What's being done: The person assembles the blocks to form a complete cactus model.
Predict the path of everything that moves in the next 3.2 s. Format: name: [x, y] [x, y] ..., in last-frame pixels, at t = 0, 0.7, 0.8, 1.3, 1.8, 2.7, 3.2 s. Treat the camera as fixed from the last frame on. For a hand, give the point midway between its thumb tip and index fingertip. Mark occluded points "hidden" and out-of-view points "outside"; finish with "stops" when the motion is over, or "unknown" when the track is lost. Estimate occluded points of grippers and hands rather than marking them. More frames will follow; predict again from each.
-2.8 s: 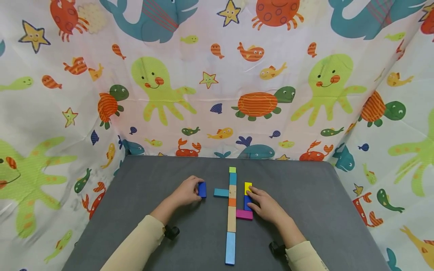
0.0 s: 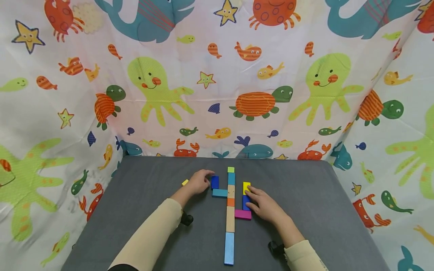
small yellow cube: [186, 183] [187, 184] [188, 186] [193, 183] [205, 174] [213, 171] hidden
left hand: [212, 176] [191, 182] [191, 183] [197, 183] [208, 174] [216, 170] unknown

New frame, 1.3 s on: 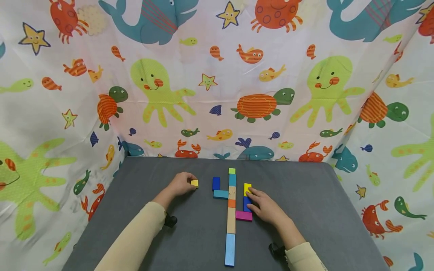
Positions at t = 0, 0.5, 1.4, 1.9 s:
small yellow cube: [194, 184] [206, 175] [214, 172] hidden
left hand: [199, 183] [209, 175] [217, 171] unknown

